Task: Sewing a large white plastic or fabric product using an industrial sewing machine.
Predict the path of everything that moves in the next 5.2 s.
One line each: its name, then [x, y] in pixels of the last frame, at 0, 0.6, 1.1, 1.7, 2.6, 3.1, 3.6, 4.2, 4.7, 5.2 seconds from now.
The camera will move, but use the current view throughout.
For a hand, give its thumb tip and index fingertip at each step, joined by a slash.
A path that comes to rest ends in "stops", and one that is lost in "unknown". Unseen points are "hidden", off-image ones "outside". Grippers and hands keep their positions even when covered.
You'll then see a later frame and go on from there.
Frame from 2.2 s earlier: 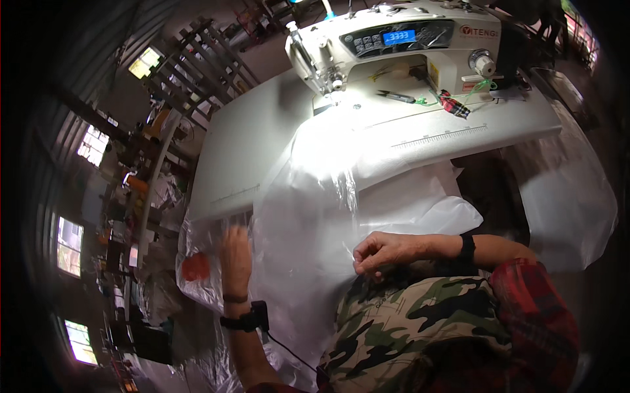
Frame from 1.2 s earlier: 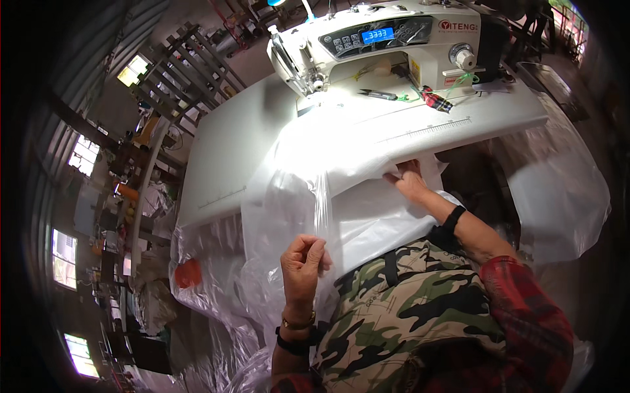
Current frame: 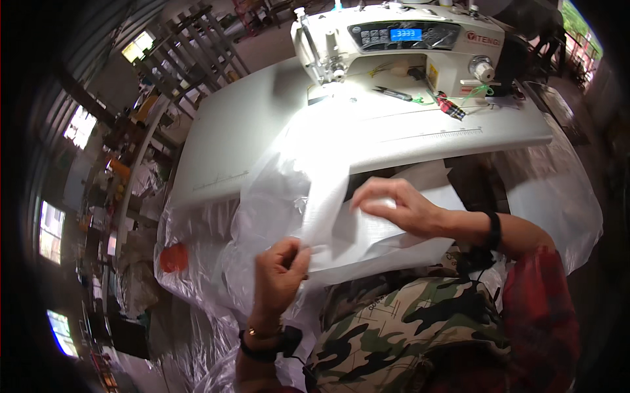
large translucent white plastic sheet: [300, 216] [255, 207] [271, 234] [286, 208] [285, 164] [283, 184] [279, 205] [235, 170] [260, 202] [253, 190]
left hand: [307, 249]/[310, 251] [298, 258]/[294, 262] [327, 269]/[325, 262] [331, 262]/[337, 245] [322, 141]/[326, 144] [342, 219]/[342, 203] [311, 295]/[312, 295] [187, 248]/[181, 241] [231, 287]/[229, 285] [212, 213]/[210, 211]
right hand: [365, 228]/[354, 213] [271, 268]/[255, 255] [340, 150]/[333, 144] [327, 137]/[330, 130] [332, 131]/[334, 127] [340, 126]/[332, 112] [335, 203]/[334, 196] [347, 206]/[341, 217] [353, 239]/[359, 246] [318, 167]/[314, 171]

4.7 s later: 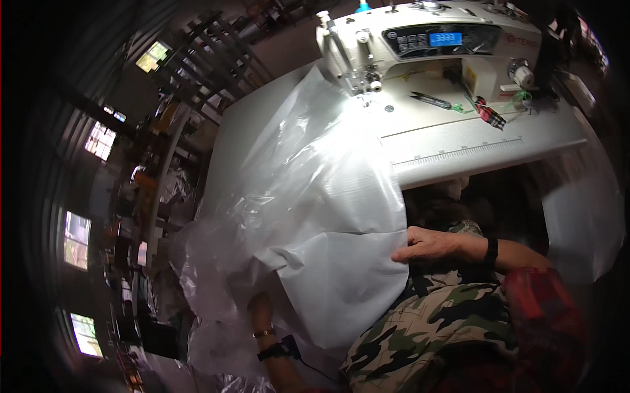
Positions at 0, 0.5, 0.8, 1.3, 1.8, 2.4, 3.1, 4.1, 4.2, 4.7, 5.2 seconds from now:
large translucent white plastic sheet: [295, 216] [290, 213] [288, 212] [304, 217] [316, 225] [311, 237] [312, 233] [298, 208] [298, 214] [295, 213] [304, 189]
left hand: [268, 298]/[265, 295] [249, 239]/[246, 237] [221, 216]/[220, 226] [279, 273]/[272, 271] [382, 263]/[373, 247] [383, 257]/[379, 249] [385, 265]/[385, 265] [384, 279]/[382, 272] [386, 279]/[385, 272] [373, 281]/[365, 258] [377, 254]/[385, 242]
right hand: [394, 256]/[399, 261] [358, 188]/[353, 189] [331, 138]/[328, 147] [345, 281]/[343, 287] [368, 308]/[363, 309] [400, 244]/[404, 247] [387, 295]/[399, 294] [386, 225]/[390, 220] [391, 183]/[389, 179] [369, 158]/[366, 153] [368, 144]/[374, 135]

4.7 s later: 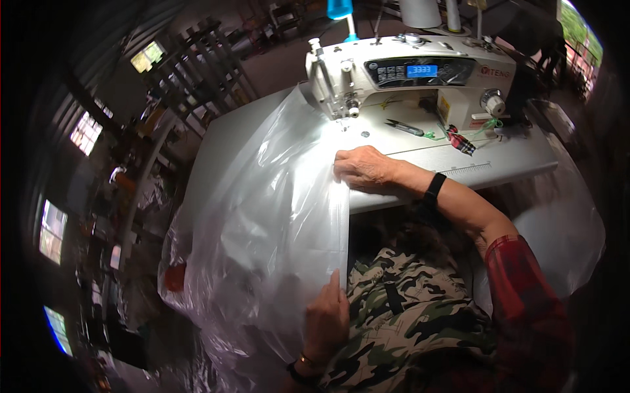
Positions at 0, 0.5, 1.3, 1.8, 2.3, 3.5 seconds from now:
large translucent white plastic sheet: [271, 226] [281, 204] [265, 193] [268, 214] [276, 208] [274, 215]
left hand: [343, 295]/[336, 273] [347, 269]/[356, 259] [343, 166]/[344, 162] [286, 199]/[282, 189] [280, 196]/[280, 187] [276, 232]/[273, 241]
right hand: [344, 179]/[341, 174] [343, 166]/[350, 158] [351, 160]/[351, 156] [363, 190]/[360, 190] [308, 254]/[303, 256] [294, 258]/[291, 255]

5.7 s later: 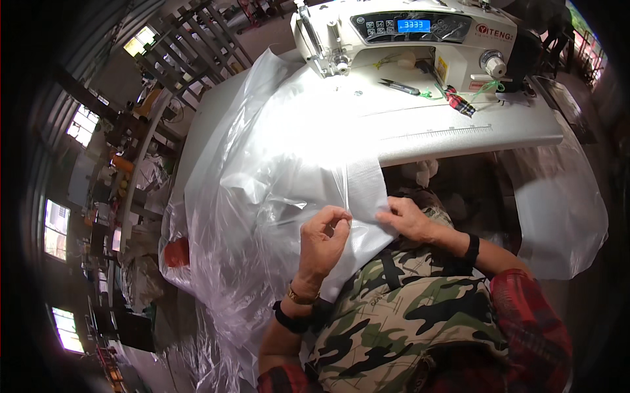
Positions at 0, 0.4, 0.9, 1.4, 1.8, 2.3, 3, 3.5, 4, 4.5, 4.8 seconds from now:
large translucent white plastic sheet: [276, 187] [265, 195] [270, 189] [265, 187] [260, 206] [268, 181] [267, 155] [275, 166] [271, 176] [252, 170] [251, 174]
left hand: [345, 221]/[350, 219] [349, 225]/[353, 223] [335, 227]/[334, 229] [335, 232]/[335, 229] [340, 236]/[339, 226] [342, 237]/[344, 217] [338, 141]/[340, 142] [348, 201]/[349, 183] [267, 241]/[261, 230] [225, 230]/[219, 218] [325, 244]/[321, 225]
right hand: [378, 218]/[384, 211] [357, 269]/[374, 264] [349, 230]/[355, 228] [342, 234]/[339, 227] [347, 131]/[337, 127] [340, 126]/[340, 117] [345, 119]/[347, 116] [349, 112]/[341, 102] [350, 196]/[346, 197] [351, 212]/[346, 212] [345, 219]/[342, 219]

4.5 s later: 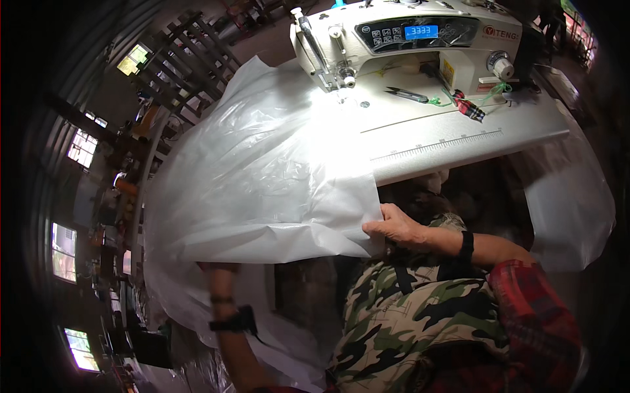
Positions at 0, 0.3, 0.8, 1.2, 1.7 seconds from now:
left hand: [239, 252]/[231, 241] [344, 265]/[340, 247] [327, 302]/[326, 300] [313, 225]/[307, 220] [346, 226]/[342, 215]
right hand: [367, 228]/[361, 227] [361, 235]/[357, 235] [366, 237]/[368, 242] [377, 252]/[378, 246] [380, 237]/[383, 241]

